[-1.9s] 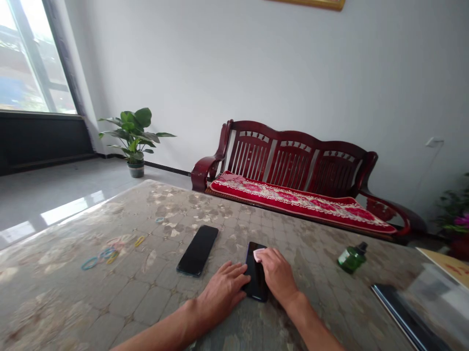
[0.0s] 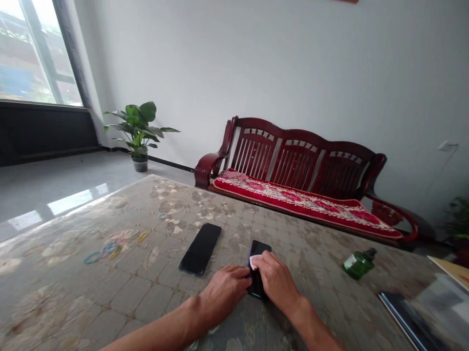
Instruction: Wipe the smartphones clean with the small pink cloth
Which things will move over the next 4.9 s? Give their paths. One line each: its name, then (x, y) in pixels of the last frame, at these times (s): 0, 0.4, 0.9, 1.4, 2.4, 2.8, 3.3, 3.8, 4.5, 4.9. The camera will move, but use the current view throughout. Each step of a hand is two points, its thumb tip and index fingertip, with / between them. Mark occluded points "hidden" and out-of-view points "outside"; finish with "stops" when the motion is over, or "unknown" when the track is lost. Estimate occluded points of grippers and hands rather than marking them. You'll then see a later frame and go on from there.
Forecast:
purple-backed smartphone: (259, 269) (260, 271) (260, 270) (260, 268) (260, 265) (261, 268) (259, 268) (260, 257) (268, 283) (269, 284)
small pink cloth: (254, 261) (258, 253) (264, 249) (261, 246) (256, 268) (275, 255) (284, 253) (289, 252) (278, 253) (276, 258)
left hand: (249, 290)/(249, 294) (248, 288)/(250, 293) (247, 288)/(253, 291) (247, 286)/(253, 290) (246, 289)/(251, 289) (239, 282)/(255, 277) (252, 262)/(274, 258) (243, 263)/(250, 245) (254, 309)/(264, 291) (259, 312)/(264, 303)
right hand: (262, 263)/(253, 268) (264, 256)/(256, 261) (271, 253)/(262, 257) (267, 249)/(259, 251) (262, 267)/(254, 273) (279, 256)/(274, 254) (287, 254)/(282, 249) (292, 253)/(287, 248) (279, 253)/(275, 251) (278, 258)/(272, 260)

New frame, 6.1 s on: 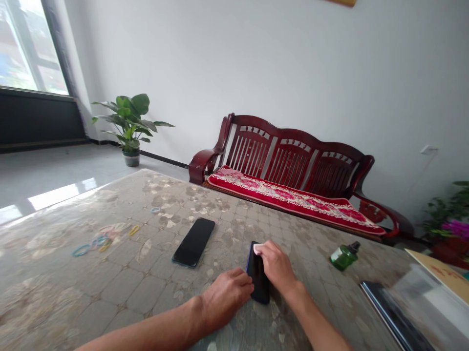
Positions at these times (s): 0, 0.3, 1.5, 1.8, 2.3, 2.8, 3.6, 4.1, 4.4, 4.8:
purple-backed smartphone: (258, 272) (257, 270) (257, 269) (258, 267) (258, 264) (260, 263) stops
small pink cloth: (257, 249) (254, 258) (252, 260) (256, 242) (259, 249) (260, 262) (257, 235) (259, 240) (253, 262) (262, 257)
left hand: (252, 294)/(248, 302) (251, 294)/(247, 301) (250, 293)/(247, 300) (250, 289)/(248, 295) (251, 284)/(248, 291) (251, 284)/(247, 290) (250, 282)/(249, 284) (250, 280)/(249, 284) (249, 279)/(251, 282) (243, 269)/(255, 269)
right hand: (265, 253)/(256, 255) (262, 261)/(253, 265) (260, 262)/(250, 267) (259, 243)/(252, 250) (267, 252)/(257, 255) (268, 263)/(258, 269) (262, 238)/(255, 241) (265, 244)/(257, 246) (262, 262)/(252, 267) (265, 260)/(258, 260)

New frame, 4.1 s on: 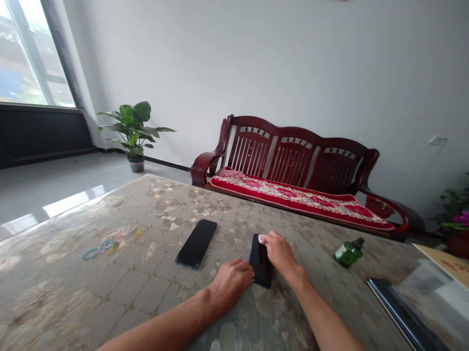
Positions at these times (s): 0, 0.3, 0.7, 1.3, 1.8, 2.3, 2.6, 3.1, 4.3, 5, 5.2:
small pink cloth: (262, 239) (255, 261) (264, 256) (262, 259) (275, 253) (272, 255) (260, 259) (258, 256) stops
left hand: (253, 280)/(253, 283) (252, 279)/(254, 281) (246, 268)/(257, 268) (256, 252)/(274, 249) (245, 263)/(250, 247) (241, 275)/(243, 250) (241, 274)/(244, 248) stops
right hand: (268, 243)/(260, 246) (264, 261)/(255, 267) (268, 259)/(261, 259) (269, 263)/(261, 265) (282, 256)/(273, 257) (275, 259)/(269, 261) (268, 262)/(260, 265) (265, 258)/(258, 261) (264, 254)/(258, 254) (261, 255)/(258, 259) (261, 256)/(259, 260)

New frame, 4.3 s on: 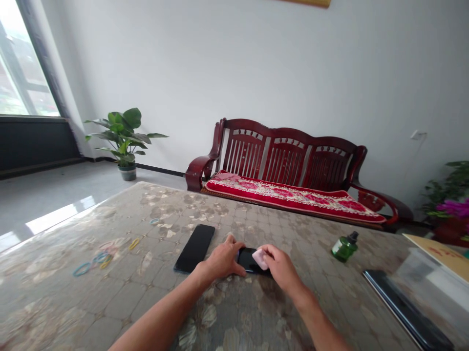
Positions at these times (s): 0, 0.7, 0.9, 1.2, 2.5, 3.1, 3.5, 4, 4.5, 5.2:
purple-backed smartphone: (253, 260) (252, 259) (252, 260) (254, 260) (257, 259) (262, 259) (265, 258) (262, 256) (259, 255) (259, 254)
small pink cloth: (260, 257) (258, 256) (258, 257) (267, 255) (266, 264) (281, 253) (285, 250) (284, 247) (278, 241) (277, 241)
left hand: (243, 278)/(243, 249) (243, 277)/(243, 249) (243, 277)/(243, 249) (244, 276)/(244, 249) (245, 272)/(243, 252) (247, 271)/(246, 255) (247, 265)/(248, 255) (245, 256)/(240, 258) (245, 254)/(242, 255) (245, 252)/(243, 255)
right hand: (263, 255)/(256, 255) (260, 256)/(257, 261) (260, 257)/(258, 261) (271, 259)/(265, 259) (271, 267)/(264, 273) (285, 256)/(278, 255) (285, 248)/(282, 250) (286, 246)/(283, 247) (282, 246)/(275, 245) (279, 247)/(271, 243)

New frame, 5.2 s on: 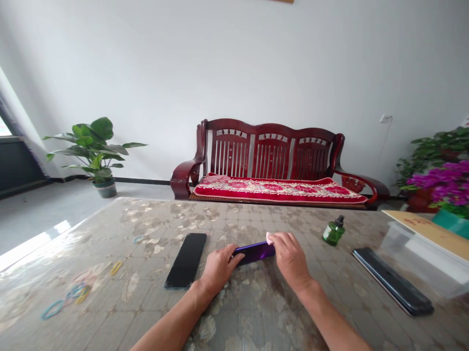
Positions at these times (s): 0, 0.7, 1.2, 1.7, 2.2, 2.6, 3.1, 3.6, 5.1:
purple-backed smartphone: (254, 253) (253, 255) (253, 254) (251, 250) (252, 246) (247, 248) (245, 243) (246, 244) (247, 258)
small pink cloth: (269, 238) (261, 243) (270, 239) (274, 241) (271, 233) (255, 238) (256, 234) (260, 232) (250, 247)
left hand: (240, 254)/(238, 258) (240, 255)/(238, 258) (240, 255)/(237, 258) (235, 251)/(232, 255) (238, 252)/(234, 255) (247, 246)/(243, 251) (246, 243)/(244, 243) (242, 242)/(242, 243) (240, 256)/(240, 255)
right hand: (272, 243)/(263, 241) (264, 248)/(256, 243) (276, 241)/(270, 239) (275, 243)/(272, 241) (275, 235)/(270, 231) (259, 241)/(253, 236) (266, 240)/(254, 230) (268, 238)/(259, 228) (252, 247)/(249, 248)

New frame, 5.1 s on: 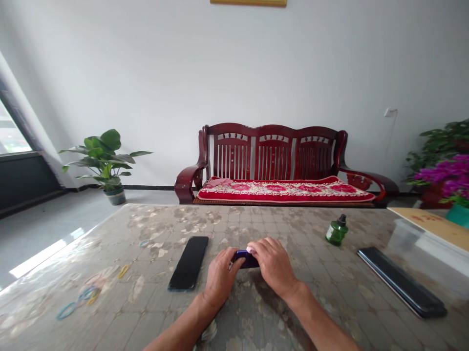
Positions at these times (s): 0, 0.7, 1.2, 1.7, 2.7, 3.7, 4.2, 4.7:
purple-backed smartphone: (248, 259) (249, 260) (248, 260) (250, 258) (252, 254) (251, 253) (255, 262) (262, 270)
small pink cloth: (250, 249) (254, 252) (250, 253) (258, 247) (270, 238) (275, 246) (269, 239) (263, 242)
left hand: (241, 258)/(241, 257) (243, 257)/(241, 261) (242, 256)/(240, 260) (239, 255)/(237, 257) (239, 255)/(237, 257) (238, 255)/(237, 257) (245, 274)/(249, 257) (258, 296)/(260, 275)
right hand: (252, 249)/(249, 249) (260, 254)/(253, 251) (257, 259)/(247, 249) (265, 252)/(255, 242) (277, 243)/(268, 235) (276, 243)/(270, 244) (274, 239)/(268, 237) (269, 245)/(260, 242)

